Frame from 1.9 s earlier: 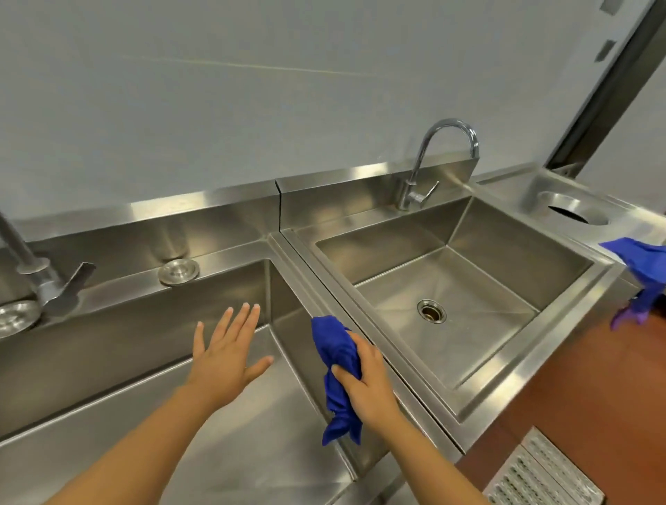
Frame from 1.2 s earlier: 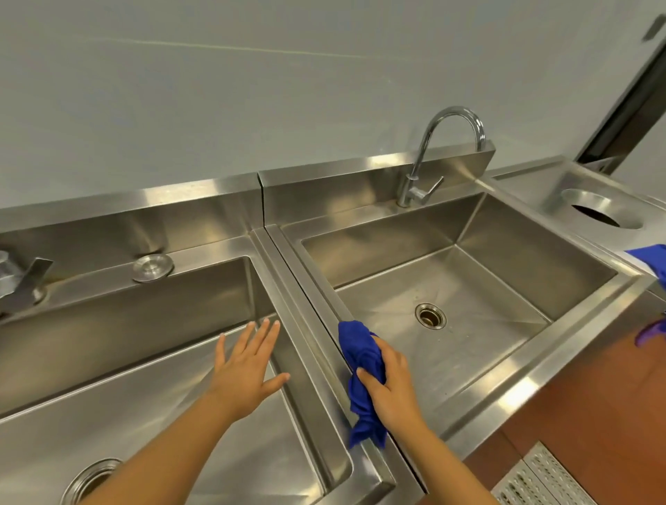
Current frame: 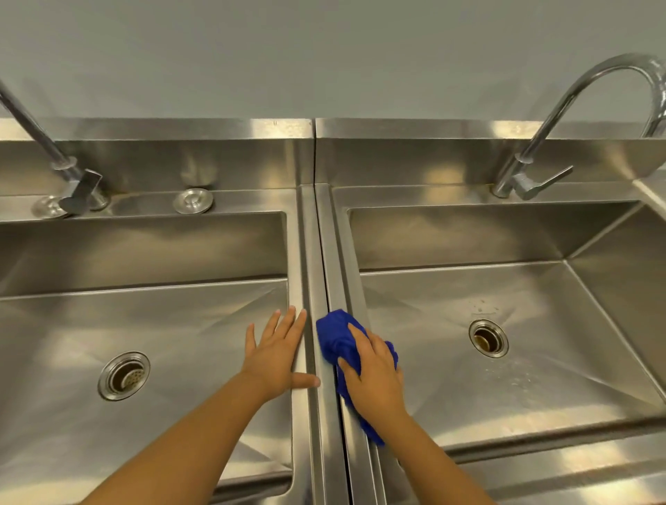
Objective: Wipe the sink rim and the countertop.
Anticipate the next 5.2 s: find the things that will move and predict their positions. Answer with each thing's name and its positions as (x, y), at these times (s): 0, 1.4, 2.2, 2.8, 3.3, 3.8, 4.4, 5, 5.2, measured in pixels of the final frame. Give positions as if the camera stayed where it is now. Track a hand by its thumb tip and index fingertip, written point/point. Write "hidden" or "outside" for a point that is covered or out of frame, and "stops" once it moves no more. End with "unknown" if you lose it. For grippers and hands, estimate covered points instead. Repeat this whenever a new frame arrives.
crumpled blue cleaning cloth: (352, 364) (346, 336) (355, 322) (342, 271) (342, 267) (342, 274) (332, 237) (332, 222) (330, 204)
left hand: (323, 375)/(300, 304) (324, 377)/(303, 314) (321, 355)/(297, 293) (321, 300)/(294, 248) (320, 304)/(302, 240) (321, 302)/(300, 242) (316, 268)/(296, 214) stops
right hand: (344, 356)/(352, 322) (343, 321)/(349, 295) (353, 312)/(363, 284) (331, 260)/(333, 241) (330, 255)/(332, 241) (330, 266)/(338, 251) (324, 231)/(327, 218) (324, 212)/(325, 203) (325, 187)/(323, 184)

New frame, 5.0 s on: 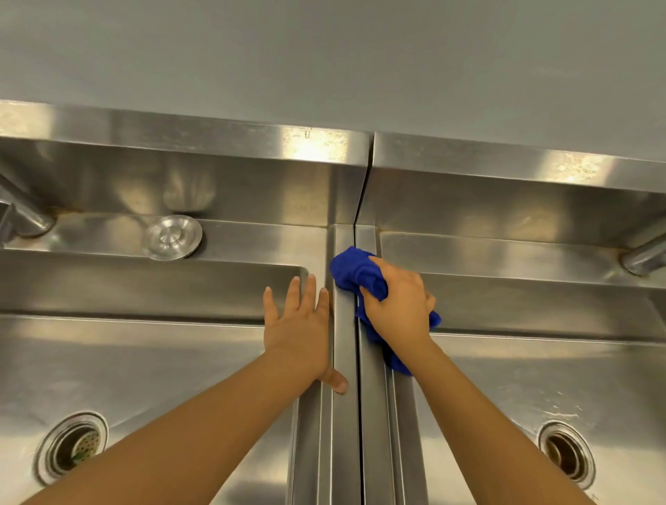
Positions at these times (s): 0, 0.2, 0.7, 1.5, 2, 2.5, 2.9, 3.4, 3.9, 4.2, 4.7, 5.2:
crumpled blue cleaning cloth: (378, 297) (376, 263) (376, 272) (432, 261) (436, 264) (547, 269) (567, 272) (587, 222) (479, 160) (512, 170) (506, 173) (511, 184)
left hand: (345, 382)/(322, 280) (343, 382)/(322, 281) (343, 383)/(323, 280) (402, 336)/(360, 263) (408, 336)/(358, 262) (466, 323)/(407, 250) (469, 326)/(410, 254) (473, 326)/(409, 252) (453, 330)/(411, 255) (450, 327)/(408, 256) (433, 326)/(406, 255) (460, 325)/(411, 255)
right hand: (367, 281)/(369, 263) (372, 237)/(369, 229) (368, 248)/(370, 235) (399, 251)/(406, 229) (406, 255)/(414, 236) (532, 252)/(540, 243) (549, 253)/(556, 241) (585, 203)/(603, 182) (459, 161)/(456, 115) (485, 173)/(496, 134) (487, 169)/(497, 135) (500, 176)/(506, 139)

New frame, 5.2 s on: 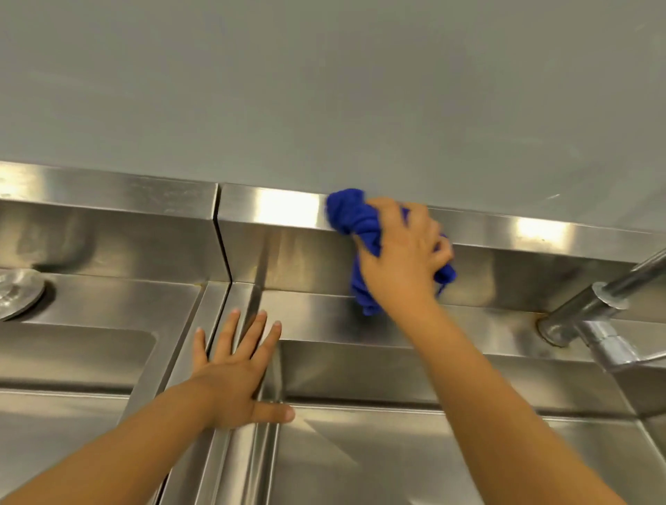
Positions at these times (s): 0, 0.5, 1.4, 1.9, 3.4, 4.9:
crumpled blue cleaning cloth: (380, 242) (523, 249) (443, 263) (357, 292) (401, 333) outside
left hand: (304, 416)/(279, 320) (303, 417)/(279, 318) (310, 412)/(283, 318) (302, 414)/(279, 319) (287, 408)/(272, 325) outside
right hand: (368, 234)/(369, 195) (523, 239)/(561, 231) (434, 255)/(471, 253) (349, 304)/(329, 270) (388, 337)/(375, 305) outside

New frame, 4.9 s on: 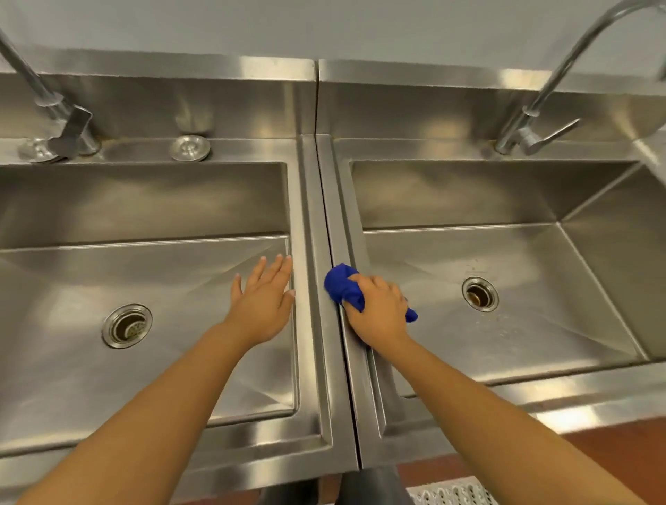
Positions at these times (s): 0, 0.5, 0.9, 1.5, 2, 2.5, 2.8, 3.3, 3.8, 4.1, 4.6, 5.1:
crumpled blue cleaning cloth: (356, 292) (365, 318) (366, 330) (366, 347) (369, 361) (387, 404) (404, 405) (449, 432) (438, 426) (460, 425) (510, 419) (579, 408)
left hand: (289, 286)/(287, 253) (310, 298)/(313, 266) (319, 301)/(318, 268) (329, 311)/(325, 278) (332, 306)/(331, 274) (352, 319)/(356, 284) (354, 323)/(356, 285) (355, 330)/(360, 293) (384, 353)/(394, 315) (378, 344)/(386, 307) (401, 349)/(410, 315) (482, 352)/(487, 318)
right hand: (348, 299)/(352, 282) (355, 327)/(354, 318) (360, 339)/(355, 316) (356, 360)/(356, 334) (360, 376)/(359, 343) (359, 436)/(359, 404) (372, 408)/(381, 385) (425, 421)/(433, 395) (413, 404)/(430, 395) (436, 400)/(453, 397) (492, 388)/(511, 386) (562, 391)/(572, 387)

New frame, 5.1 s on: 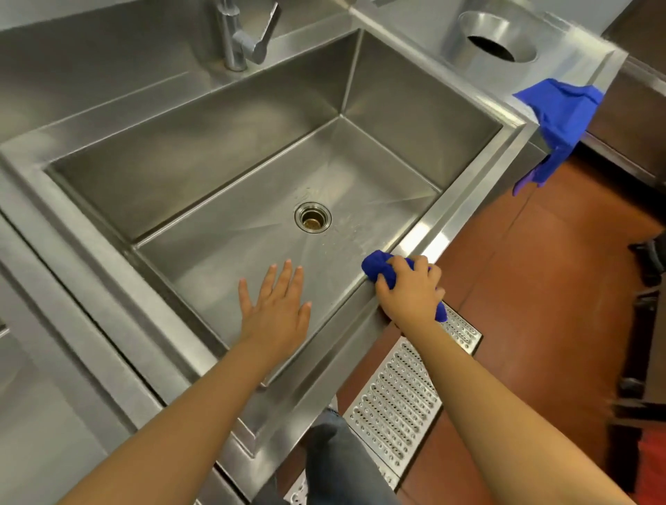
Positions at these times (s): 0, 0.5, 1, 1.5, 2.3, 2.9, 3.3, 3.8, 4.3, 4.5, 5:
crumpled blue cleaning cloth: (400, 280) (396, 281) (406, 270) (419, 257) (454, 211) (479, 184) (481, 180) (487, 172) (485, 177) (486, 174) (513, 144)
left hand: (306, 295)/(296, 259) (318, 272)/(305, 242) (319, 279)/(304, 248) (330, 263)/(315, 233) (401, 202)/(389, 183) (409, 186)/(394, 167) (419, 180)/(399, 164) (411, 189)/(399, 166) (419, 180)/(407, 156) (418, 177)/(405, 153) (459, 144)/(444, 126)
right hand: (384, 276)/(390, 265) (375, 290)/(379, 286) (381, 281)/(382, 276) (399, 261)/(401, 255) (437, 215)/(436, 212) (462, 188)/(460, 187) (466, 183)/(464, 183) (471, 172)/(475, 166) (474, 166)/(475, 160) (473, 177)/(478, 169) (503, 137)/(504, 130)

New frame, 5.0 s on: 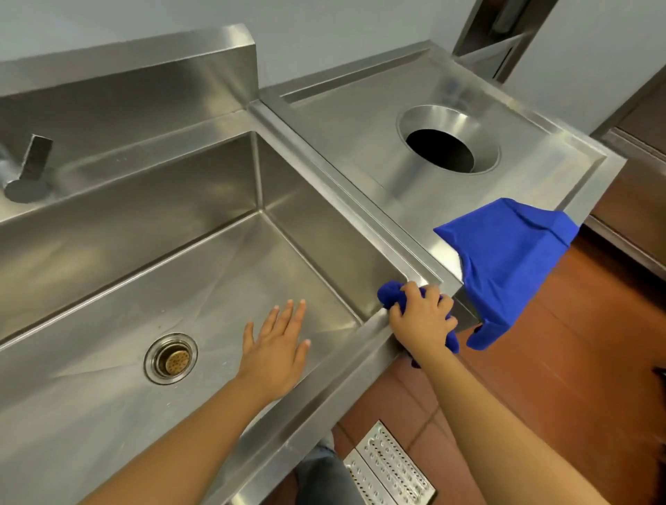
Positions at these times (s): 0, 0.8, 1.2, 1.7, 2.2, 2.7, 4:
crumpled blue cleaning cloth: (416, 315) (432, 286) (423, 259) (368, 213) (371, 213) (390, 227) (389, 229)
left hand: (306, 332)/(297, 295) (305, 308)/(291, 273) (319, 287)/(304, 257) (301, 273)/(273, 256) (306, 268)/(282, 245) (315, 272)/(293, 247) (314, 284)/(287, 261)
right hand: (401, 304)/(408, 289) (419, 296)/(418, 280) (405, 284)/(398, 266) (348, 224)/(345, 215) (349, 229)/(349, 218) (364, 240)/(366, 232) (367, 249)/(367, 238)

